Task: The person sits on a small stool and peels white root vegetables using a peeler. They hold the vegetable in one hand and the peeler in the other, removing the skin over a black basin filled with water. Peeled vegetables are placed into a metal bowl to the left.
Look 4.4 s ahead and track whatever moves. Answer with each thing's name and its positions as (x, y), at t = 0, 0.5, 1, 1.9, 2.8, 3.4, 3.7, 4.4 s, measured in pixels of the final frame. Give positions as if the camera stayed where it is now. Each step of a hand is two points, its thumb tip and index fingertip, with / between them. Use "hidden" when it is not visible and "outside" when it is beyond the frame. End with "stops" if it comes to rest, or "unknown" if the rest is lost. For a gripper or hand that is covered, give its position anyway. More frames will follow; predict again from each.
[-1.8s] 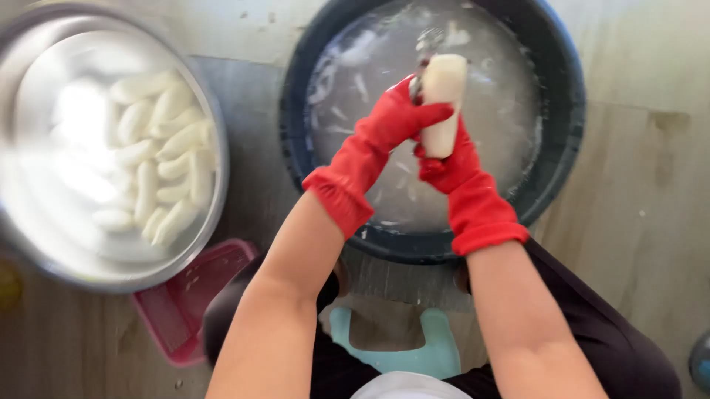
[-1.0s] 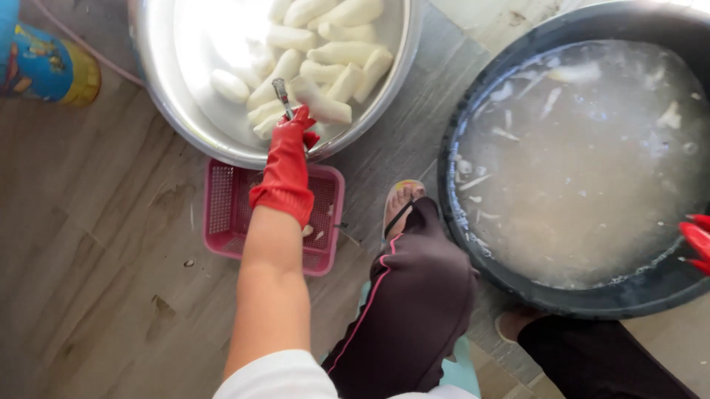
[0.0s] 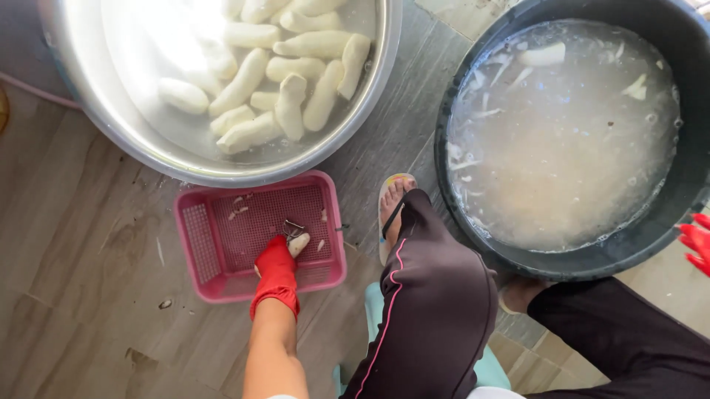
metal Y-shaped peeler: (292, 229) (294, 238) (308, 255) (498, 115) (464, 117) (447, 117) (325, 203) (233, 254)
tapered white root: (292, 248) (304, 271) (309, 275) (486, 162) (511, 218) (534, 217) (524, 223) (542, 227)
pink plastic basket: (261, 236) (261, 236) (261, 236) (261, 236) (261, 236) (261, 236) (289, 250) (286, 264)
left hand: (308, 234)/(286, 248) (300, 261)/(287, 252) (331, 274)/(304, 268) (517, 184)/(501, 157) (494, 197)/(489, 174) (421, 140)/(418, 129) (353, 227)/(324, 225) (231, 293)/(220, 277)
right hand: (691, 222)/(690, 214) (593, 243)/(585, 231) (579, 258)/(570, 246) (561, 193)/(532, 184) (511, 208)/(514, 217) (534, 202)/(532, 213) (538, 210)/(535, 217) (568, 224)/(546, 226)

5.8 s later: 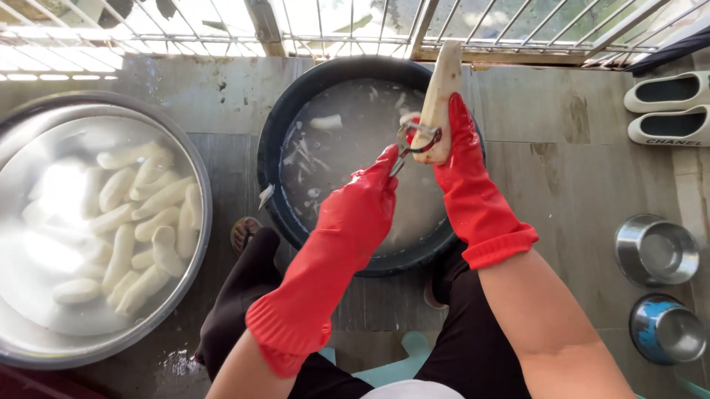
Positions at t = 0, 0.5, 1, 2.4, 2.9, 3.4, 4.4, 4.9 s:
metal Y-shaped peeler: (413, 142) (412, 100) (401, 113) (408, 103) (413, 148) (416, 138) (409, 164) (412, 114)
tapered white root: (439, 105) (421, 109) (428, 119) (425, 113) (446, 116) (435, 114) (445, 111) (429, 112)
left hand: (388, 188)/(395, 158) (395, 151)/(393, 114) (380, 159)/(382, 123) (392, 144)/(390, 110) (392, 178)/(396, 155) (401, 173)/(405, 140) (391, 185)/(393, 159) (394, 158)/(392, 128)
right hand: (441, 164)/(447, 163) (432, 140)/(431, 141) (442, 109)/(416, 113) (438, 117)/(418, 114) (440, 147)/(444, 138) (448, 118)/(432, 124) (462, 107)/(435, 105) (457, 113)/(431, 109)

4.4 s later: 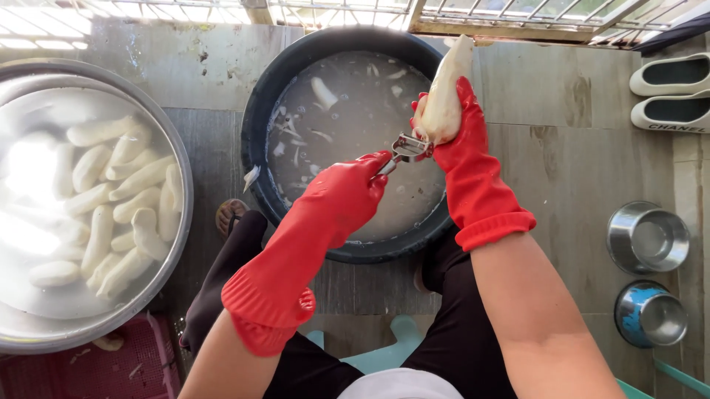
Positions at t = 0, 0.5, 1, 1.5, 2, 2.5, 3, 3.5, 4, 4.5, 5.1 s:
metal Y-shaped peeler: (404, 152) (409, 97) (403, 88) (392, 139) (400, 92) (402, 156) (409, 90) (390, 152) (408, 94) (401, 115) (410, 82)
tapered white root: (445, 93) (427, 94) (418, 99) (442, 95) (419, 100) (440, 98) (418, 103) (437, 103) (415, 104) stops
left hand: (384, 175)/(387, 146) (388, 146)/(386, 112) (381, 137)/(379, 98) (378, 174)/(379, 143) (384, 140)/(379, 105) (379, 179)/(382, 150) (390, 141)/(387, 105) (375, 182)/(376, 156) (389, 140)/(386, 109) (385, 163)/(383, 147) (391, 132)/(387, 96)
right hand: (464, 90)/(434, 86) (458, 95)/(430, 90) (438, 100)/(423, 97) (475, 95)/(437, 89) (430, 97)/(416, 89) (466, 84)/(437, 87) (436, 91)/(410, 98) (461, 98)/(427, 90) (431, 122)/(427, 104) (443, 91)/(412, 90) (440, 94)/(419, 86)

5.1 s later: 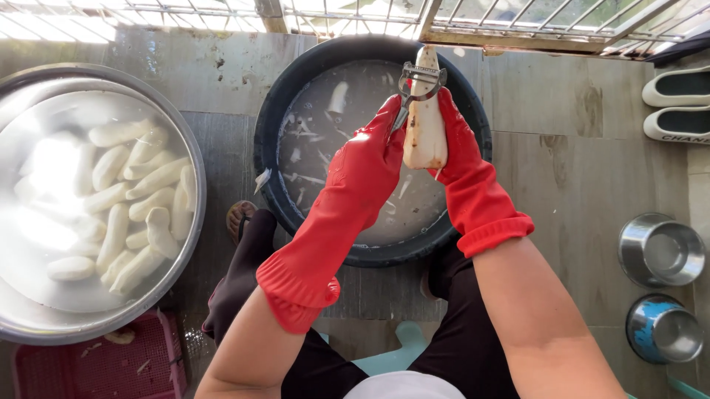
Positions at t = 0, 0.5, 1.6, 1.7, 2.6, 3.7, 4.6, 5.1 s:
metal Y-shaped peeler: (416, 89) (409, 159) (403, 141) (394, 151) (401, 86) (411, 150) (420, 166) (412, 93)
tapered white root: (426, 110) (449, 107) (438, 106) (436, 107) (413, 109) (444, 97) (453, 88) (422, 94)
left hand: (397, 136)/(394, 102) (388, 174)/(389, 150) (384, 172)/(385, 146) (378, 174)/(380, 146) (387, 129)/(380, 100) (394, 177)/(393, 150) (403, 182)/(403, 157) (397, 143)/(391, 105)
right hand: (446, 101)/(426, 93) (476, 95)/(444, 92) (456, 98)/(425, 105) (450, 91)/(423, 102) (426, 127)/(419, 110) (455, 102)/(439, 94) (472, 90)/(452, 86) (443, 88)/(408, 85)

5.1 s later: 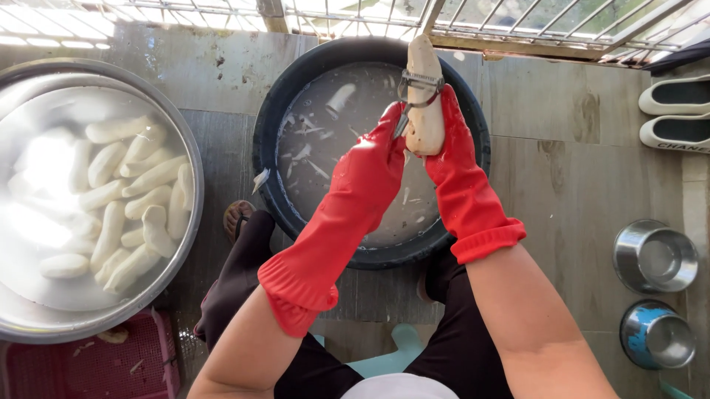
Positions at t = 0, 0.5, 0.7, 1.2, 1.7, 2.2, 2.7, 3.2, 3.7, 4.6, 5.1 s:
metal Y-shaped peeler: (415, 95) (402, 94) (404, 80) (406, 135) (426, 126) (378, 142) (349, 164) (337, 169) (358, 160) (393, 140) (391, 81)
tapered white root: (424, 96) (438, 98) (420, 103) (448, 91) (446, 91) (432, 119) (395, 178) (394, 193) (396, 150) (441, 68) (426, 70)
left hand: (398, 146)/(393, 107) (387, 145)/(384, 105) (389, 131)/(383, 96) (386, 161)/(388, 127) (404, 168)/(405, 135) (368, 172)/(365, 156) (337, 187)/(331, 190) (330, 189)/(315, 198) (355, 180)/(338, 181) (372, 167)/(376, 134) (371, 138)/(371, 98)
right hand: (445, 91)/(410, 87) (466, 98)/(413, 118) (458, 126)/(431, 103) (472, 104)/(447, 93) (448, 108)/(431, 106) (426, 112)/(428, 119) (393, 166)/(399, 167) (381, 200)/(403, 198) (415, 142)/(394, 140) (444, 95)/(431, 99) (444, 107)/(437, 108)

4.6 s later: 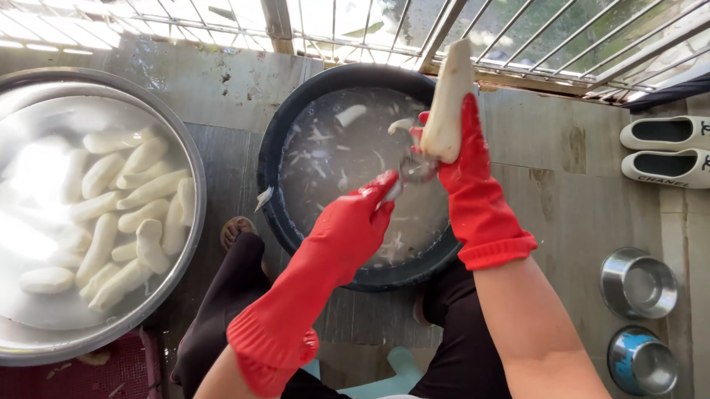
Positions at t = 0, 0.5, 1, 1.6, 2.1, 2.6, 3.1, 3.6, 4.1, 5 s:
metal Y-shaped peeler: (409, 174) (412, 120) (407, 101) (404, 134) (412, 169) (429, 152) (443, 158) (398, 177) (430, 175) (437, 175)
tapered white root: (447, 103) (430, 103) (432, 113) (444, 114) (453, 112) (456, 115) (456, 123) (472, 128) (458, 140) (481, 136)
left hand: (389, 200)/(392, 167) (390, 173)/(391, 135) (391, 156)/(388, 116) (388, 175)/(389, 143) (391, 193)/(396, 164) (404, 191)/(404, 168) (408, 195)/(420, 169) (378, 195)/(393, 166) (376, 197)/(395, 179) (394, 192)/(418, 166)
right hand: (449, 128)/(436, 131) (446, 138)/(440, 139) (465, 170)/(445, 158) (463, 121)/(448, 119) (465, 121)/(446, 107) (474, 113)/(445, 105) (472, 111)/(447, 113) (495, 115)/(469, 113) (483, 119)/(457, 123) (505, 126)/(475, 119)

